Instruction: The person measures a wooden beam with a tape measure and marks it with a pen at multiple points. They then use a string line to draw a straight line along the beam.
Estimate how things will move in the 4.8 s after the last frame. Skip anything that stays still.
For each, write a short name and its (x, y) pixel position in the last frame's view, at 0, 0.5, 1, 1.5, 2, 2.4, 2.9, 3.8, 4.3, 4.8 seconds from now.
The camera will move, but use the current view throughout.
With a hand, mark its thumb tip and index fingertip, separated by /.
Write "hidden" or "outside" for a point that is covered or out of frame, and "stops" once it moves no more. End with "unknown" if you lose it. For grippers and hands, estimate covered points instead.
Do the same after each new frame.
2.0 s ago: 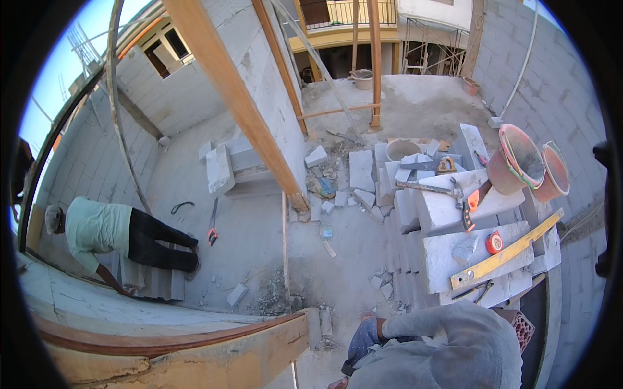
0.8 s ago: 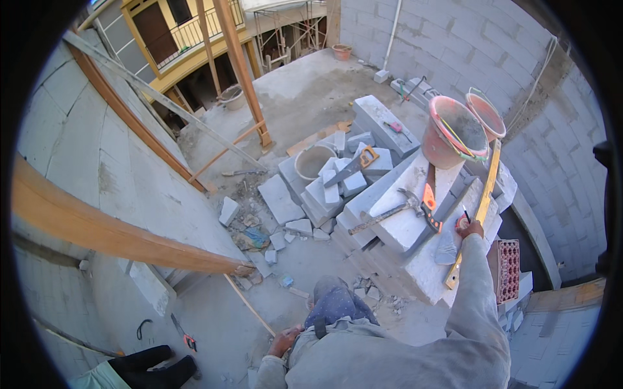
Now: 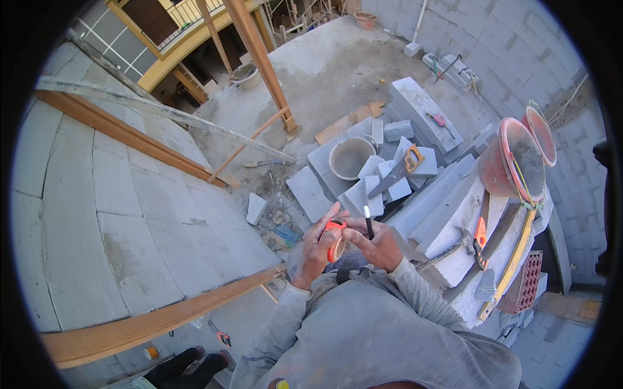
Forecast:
orange tape measure: (336, 240) (311, 176) (252, 99) (245, 81) (272, 47) (293, 31) (307, 11) (271, 2) outside outside
black pen with white cap: (369, 223) (371, 141) (369, 59) (367, 47) (345, 12) outside outside (268, 6) outside outside
left hand: (335, 229)/(336, 205) (316, 189)/(319, 170) (265, 111)/(266, 118) (261, 86)/(258, 94) (280, 59)/(281, 67) (292, 28)/(300, 30) (311, 7)/(317, 13) (268, 2)/(271, 4) outside outside
right hand: (342, 240)/(343, 220) (349, 152)/(346, 150) (349, 62)/(350, 64) (347, 47)/(350, 50) (338, 13)/(338, 17) outside outside/(327, 1) (269, 2)/(270, 7) outside outside

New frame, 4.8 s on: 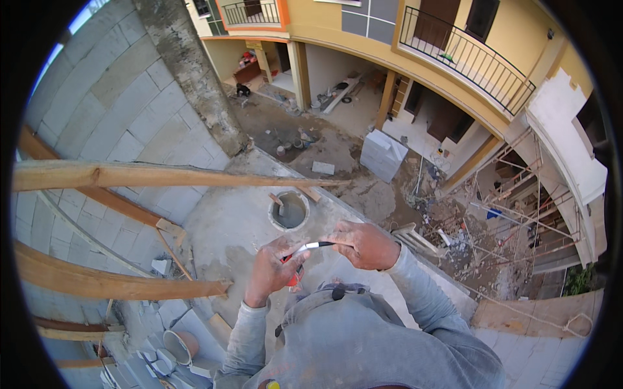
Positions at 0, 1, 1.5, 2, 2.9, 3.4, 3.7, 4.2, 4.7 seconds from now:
orange tape measure: (292, 274) (286, 320) (278, 350) (262, 378) (244, 310) (235, 291) (228, 287) (210, 282) (207, 284)
black pen with white cap: (322, 244) (320, 270) (323, 288) (280, 305) (234, 311) (231, 273) (224, 275) (218, 277) (223, 278)
left hand: (307, 256)/(308, 241) (297, 298)/(287, 293) (281, 337)/(278, 336) (269, 360)/(272, 362) (241, 304)/(243, 310) (243, 292)/(245, 296) (234, 293)/(234, 297) (212, 291)/(210, 297) (201, 287)/(201, 289)
right hand: (338, 249)/(328, 242) (326, 280)/(326, 274) (325, 294)/(330, 290) (286, 305)/(291, 303) (240, 306)/(241, 310) (234, 271)/(236, 272) (230, 271)/(231, 273) (220, 277)/(223, 280) (221, 282)/(225, 284)

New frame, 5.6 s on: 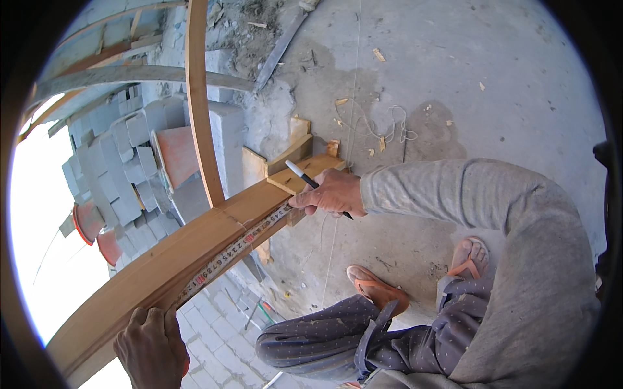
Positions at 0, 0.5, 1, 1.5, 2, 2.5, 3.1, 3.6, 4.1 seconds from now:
orange tape measure: (185, 365) (186, 363) (185, 364) (188, 358) (187, 359) (183, 360) (170, 375) (153, 381) (158, 378)
black pen with white cap: (315, 186) (315, 185) (315, 185) (319, 167) (298, 181) (303, 188) (308, 188) (307, 183) (304, 178)
left hand: (165, 312)/(161, 329) (168, 313)/(162, 324) (167, 310)/(163, 326) (166, 307)/(162, 325) (168, 308)/(162, 325) (164, 310)/(159, 327) (159, 329)/(147, 346) (132, 341)/(129, 359) (129, 335)/(131, 357)
right hand: (290, 203)/(306, 208) (295, 202)/(301, 207) (292, 199)/(299, 202) (302, 182)/(308, 191) (303, 202)/(296, 194) (299, 205)/(297, 199) (302, 202)/(312, 196) (301, 200)/(307, 194) (304, 200)/(306, 193)

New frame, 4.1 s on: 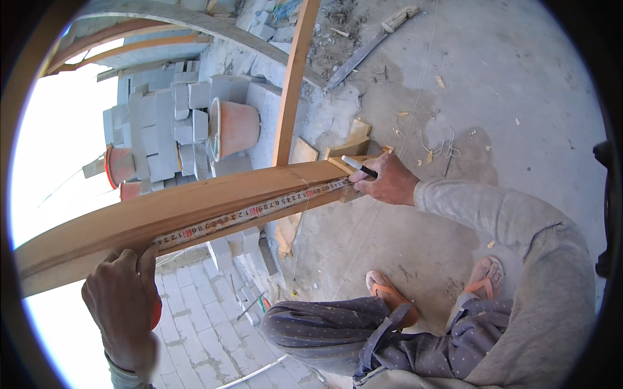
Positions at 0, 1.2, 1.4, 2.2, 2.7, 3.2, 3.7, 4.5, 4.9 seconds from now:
orange tape measure: (156, 310) (161, 312) (159, 313) (143, 287) (137, 280) stops
black pen with white cap: (361, 167) (333, 209) (317, 232) (298, 269) (276, 262) (275, 260) (274, 258) (282, 250) (281, 236)
left hand: (145, 252)/(134, 278) (146, 249)/(133, 266) (138, 253)/(129, 262) (129, 234)/(125, 240) (128, 232)/(117, 237) (126, 230)/(113, 237) (131, 226)/(111, 235) (128, 235)/(114, 243) (128, 230)/(111, 241)

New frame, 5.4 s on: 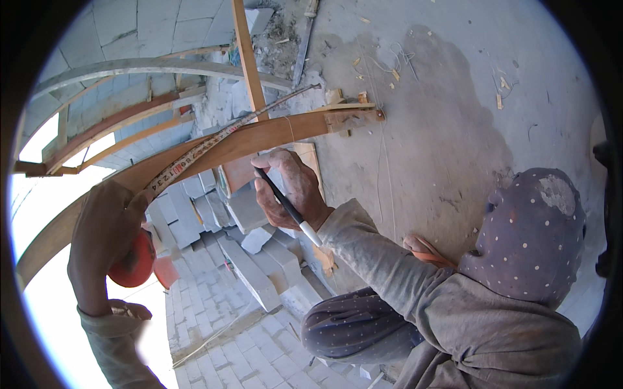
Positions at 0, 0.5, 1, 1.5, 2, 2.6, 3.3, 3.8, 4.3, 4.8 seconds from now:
orange tape measure: (133, 259) (193, 315) (208, 329) (204, 340) (178, 302) (168, 248) (172, 244) (172, 246) (170, 252) (171, 254)
black pen with white cap: (286, 203) (280, 195) (275, 195) (282, 196) (367, 170) (364, 157) (362, 157) (363, 160) (361, 159) (363, 171)
left hand: (139, 200)/(125, 220) (164, 265)/(181, 280) (181, 290)/(196, 303) (181, 304)/(193, 317) (176, 264)/(169, 276) (166, 201)/(155, 210) (161, 194)/(152, 210) (161, 195)/(152, 207) (158, 198)/(150, 208) (154, 209)/(151, 213)
right hand: (262, 178)/(261, 165) (254, 175)/(254, 168) (251, 173)/(249, 170) (256, 168)/(258, 160) (342, 149)/(339, 142) (338, 139)/(343, 131) (335, 139)/(339, 131) (351, 141)/(342, 137) (349, 143)/(342, 140) (348, 149)/(342, 149)

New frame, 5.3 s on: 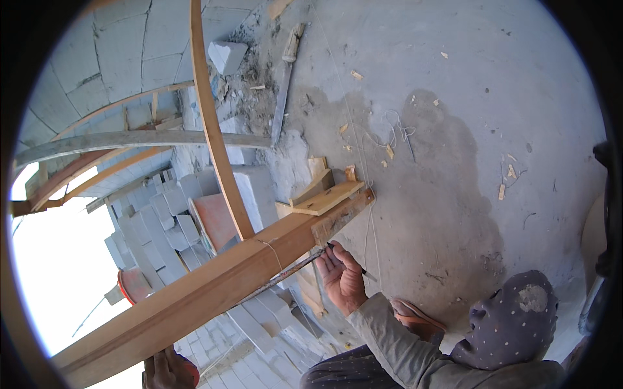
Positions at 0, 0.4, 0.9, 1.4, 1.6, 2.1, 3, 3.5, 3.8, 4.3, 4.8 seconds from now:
orange tape measure: (188, 371) (187, 374) (187, 375) (187, 372) (188, 371) (185, 365) (185, 352) (187, 347) (187, 343) (190, 327) (280, 353)
black pen with white cap: (353, 264) (351, 265) (346, 259) (345, 254) (345, 254) (345, 249) (351, 240) (349, 237) (352, 235) (365, 221) outside
left hand: (165, 345)/(159, 342) (161, 345)/(154, 338) (155, 337)/(149, 330) (157, 331)/(153, 331) (156, 328)/(153, 330) (160, 325)/(155, 330) (164, 321)/(161, 334) (167, 321)/(164, 334) (169, 320)/(165, 331) (173, 316)/(168, 323) (253, 343)/(269, 330)
right hand: (338, 248)/(333, 243) (331, 250)/(328, 244) (328, 243)/(322, 240) (330, 237)/(322, 232) (332, 236)/(323, 230) (333, 230)/(325, 223) (334, 221)/(330, 215) (331, 220)/(328, 214) (337, 217)/(331, 212) (343, 222)/(337, 207) outside/(256, 309)

